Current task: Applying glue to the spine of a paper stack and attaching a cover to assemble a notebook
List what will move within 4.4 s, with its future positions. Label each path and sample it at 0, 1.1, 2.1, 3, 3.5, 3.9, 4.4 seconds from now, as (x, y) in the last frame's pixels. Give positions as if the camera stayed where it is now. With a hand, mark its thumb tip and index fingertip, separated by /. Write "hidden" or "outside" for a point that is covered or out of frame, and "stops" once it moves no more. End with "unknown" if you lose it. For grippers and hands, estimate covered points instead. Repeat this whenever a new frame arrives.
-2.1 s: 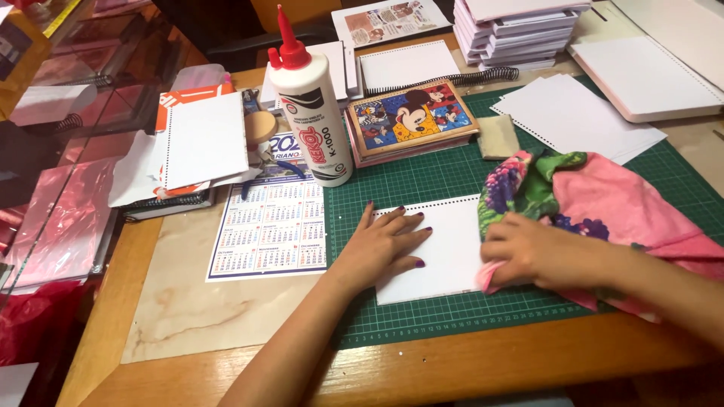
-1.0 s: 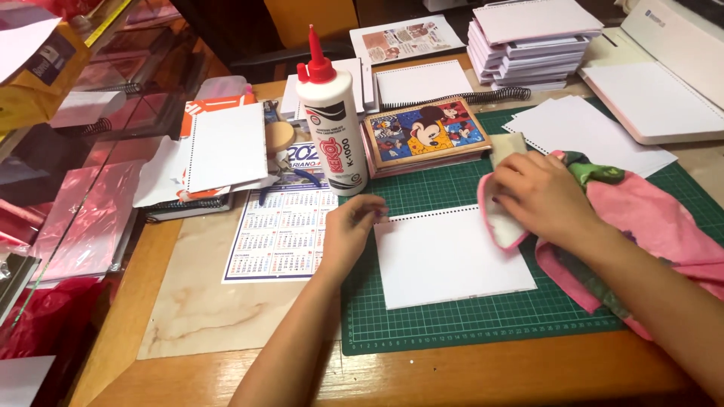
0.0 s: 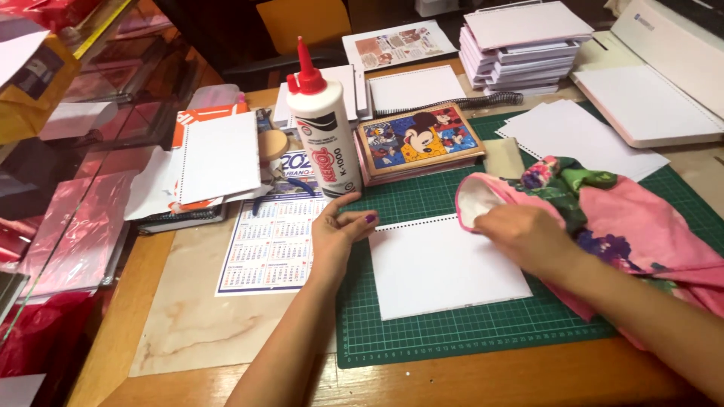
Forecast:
pink floral cloth: (605, 232) (656, 223) (624, 207) stops
Snoopy notebook cover with white lining: (446, 266) (446, 266) (446, 266) (450, 258) (445, 247) (450, 253) (449, 194)
left hand: (370, 216)/(359, 195) (373, 224)/(381, 215) (421, 285)/(403, 234) (400, 222)/(385, 193) (369, 219)/(329, 193) (381, 224)/(363, 192) (398, 225)/(403, 220)
right hand: (481, 229)/(481, 231) (567, 186)/(546, 168) (499, 235)/(491, 200) (493, 232)/(492, 182) (496, 230)/(497, 176) (490, 236)/(491, 177) (512, 194)/(507, 176)

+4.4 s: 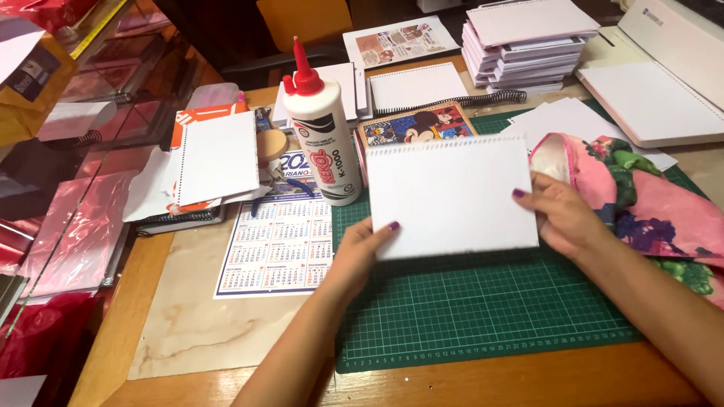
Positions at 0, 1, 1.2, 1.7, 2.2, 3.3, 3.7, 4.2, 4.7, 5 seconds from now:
Snoopy notebook cover with white lining: (450, 197) (454, 239) (451, 235) (460, 238) (444, 195) (441, 219) (443, 229) (454, 234) (446, 189) (417, 190)
left hand: (398, 229)/(403, 223) (375, 235)/(372, 197) (372, 230)/(362, 194) (375, 227)/(381, 205) (385, 224)/(389, 242) (384, 229)/(390, 229) (383, 230)/(392, 230) (379, 239)/(384, 254) (361, 235)/(376, 243) (341, 241)/(359, 246)
right hand: (515, 196)/(510, 178) (505, 206)/(494, 201) (504, 208)/(492, 201) (504, 224)/(496, 202) (507, 205)/(499, 181) (508, 222)/(488, 192) (513, 214)/(498, 207) (527, 196)/(507, 188) (607, 193)/(511, 162) (584, 140)/(500, 127)

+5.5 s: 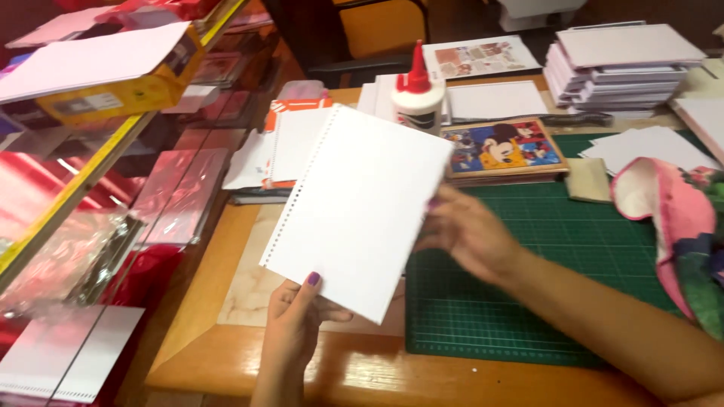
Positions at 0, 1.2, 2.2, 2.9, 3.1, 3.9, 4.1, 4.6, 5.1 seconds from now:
Snoopy notebook cover with white lining: (356, 210) (90, 56) (107, 57) (106, 56) (106, 56) hidden hidden hidden hidden
Mickey Mouse notebook cover with grey board inside: (501, 147) (501, 147) (501, 147) (501, 147) (501, 147) (501, 147) (501, 147) (501, 147) (572, 156)
left hand: (318, 278)/(335, 284) (92, 80)/(103, 89) (95, 83)/(121, 96) (473, 219)/(478, 232) (502, 229)/(506, 239) (549, 203)/(555, 177) (544, 194)/(545, 163) (539, 190)/(539, 171) (552, 194)/(553, 174)
right hand: (430, 210)/(411, 196) (158, 82)/(142, 66) (177, 100)/(176, 90) (512, 213)/(500, 204) (545, 225)/(533, 219) (645, 230)/(639, 207) (664, 238)/(658, 217) (638, 228)/(636, 202) (626, 216)/(618, 195)

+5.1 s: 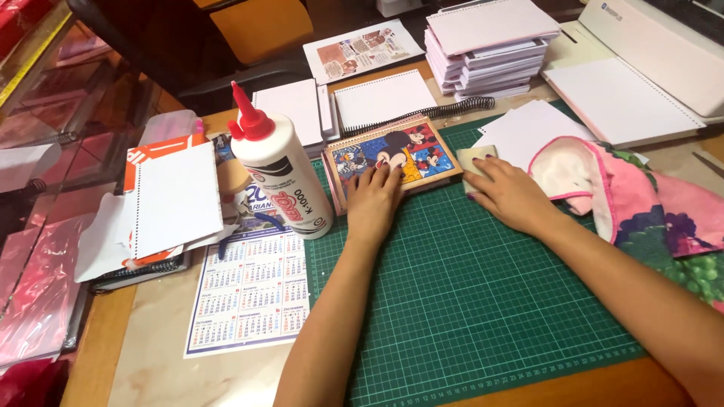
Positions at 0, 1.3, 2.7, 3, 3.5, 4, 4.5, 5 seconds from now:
Mickey Mouse notebook cover with grey board inside: (391, 158) (449, 307) (448, 313) stops
white hole-punched sheet: (532, 127) (532, 127) (541, 139) (541, 128) (466, 107) (391, 234) (407, 320) (455, 305)
left hand: (402, 189)/(398, 169) (402, 282)/(400, 246) (419, 315)/(414, 268) (420, 315)/(415, 268) (416, 303)/(412, 258) (379, 256)/(382, 238) (402, 272)/(403, 271) (408, 328)/(413, 271)
right hand: (473, 195)/(464, 175) (446, 243)/(446, 241) (513, 181)/(524, 170) (519, 150)/(530, 153) (491, 126)/(500, 135) (402, 295)/(390, 275) (434, 232)/(420, 209) (491, 252)/(484, 226)

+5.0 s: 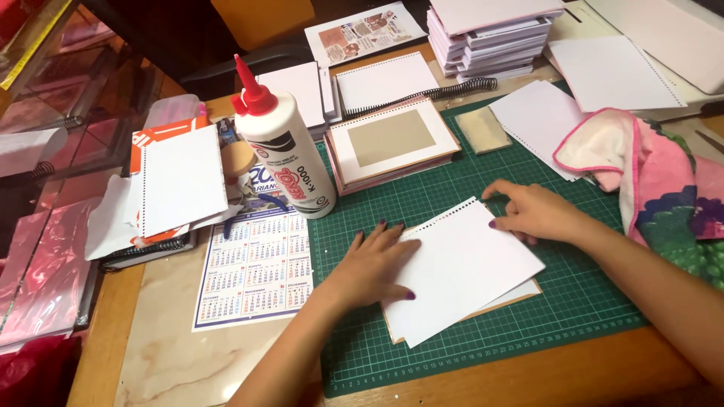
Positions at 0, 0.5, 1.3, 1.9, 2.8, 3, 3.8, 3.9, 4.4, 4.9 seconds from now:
Mickey Mouse notebook cover with grey board inside: (503, 296) (503, 296) (454, 243) (441, 231) (443, 231) (443, 231) (442, 233) (442, 233) (442, 232) (441, 223)
white hole-punched sheet: (458, 269) (460, 265) (458, 243) (438, 230) (439, 230) (439, 230) (438, 231) (439, 231) (439, 230) (439, 222)
left hand: (412, 298)/(417, 244) (413, 296)/(419, 239) (399, 239)/(344, 183) (370, 222)/(382, 221) (370, 218)/(382, 220) (369, 219)/(381, 220) (370, 220)/(381, 219) (370, 221)/(381, 220) (372, 220)/(383, 223) (369, 221)/(370, 216)
right hand: (493, 226)/(486, 202) (500, 196)/(493, 168) (507, 194)/(508, 156) (491, 200)/(482, 184) (493, 200)/(481, 184) (494, 200)/(481, 184) (494, 200)/(482, 185) (495, 201)/(482, 185) (492, 199)/(480, 184) (486, 190)/(477, 178)

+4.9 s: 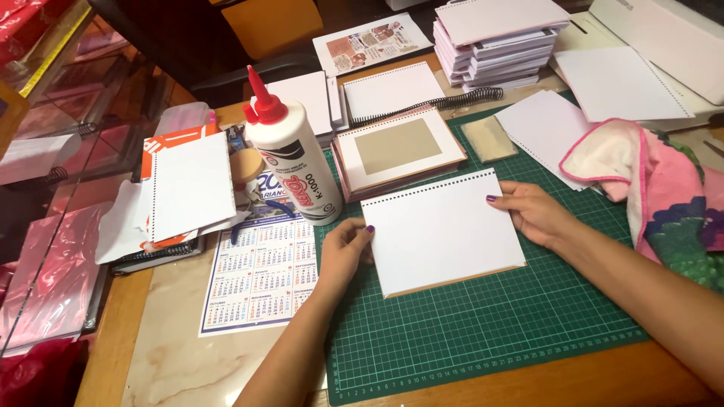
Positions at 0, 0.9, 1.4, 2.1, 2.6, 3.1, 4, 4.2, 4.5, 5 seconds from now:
Mickey Mouse notebook cover with grey board inside: (442, 234) (442, 236) (441, 237) (442, 236) (442, 237) (442, 237) (460, 262) (459, 264) (465, 259) (425, 289)
white hole-punched sheet: (441, 232) (441, 233) (440, 234) (441, 233) (441, 233) (441, 234) (460, 259) (462, 262) (465, 267) (494, 238)
left hand: (371, 230)/(372, 225) (369, 230)/(371, 224) (368, 231)/(370, 226) (368, 232)/(371, 225) (369, 231)/(371, 225) (368, 232)/(370, 225) (372, 236)/(376, 233) (404, 266)/(397, 234) (411, 275)/(400, 233) (395, 253)/(404, 233)
right hand: (489, 200)/(480, 188) (487, 203)/(485, 188) (486, 203)/(486, 189) (487, 204)/(486, 188) (488, 206)/(487, 189) (487, 206)/(489, 184) (491, 219)/(487, 189) (491, 227)/(488, 196) (496, 231)/(496, 207) (523, 189)/(524, 181)

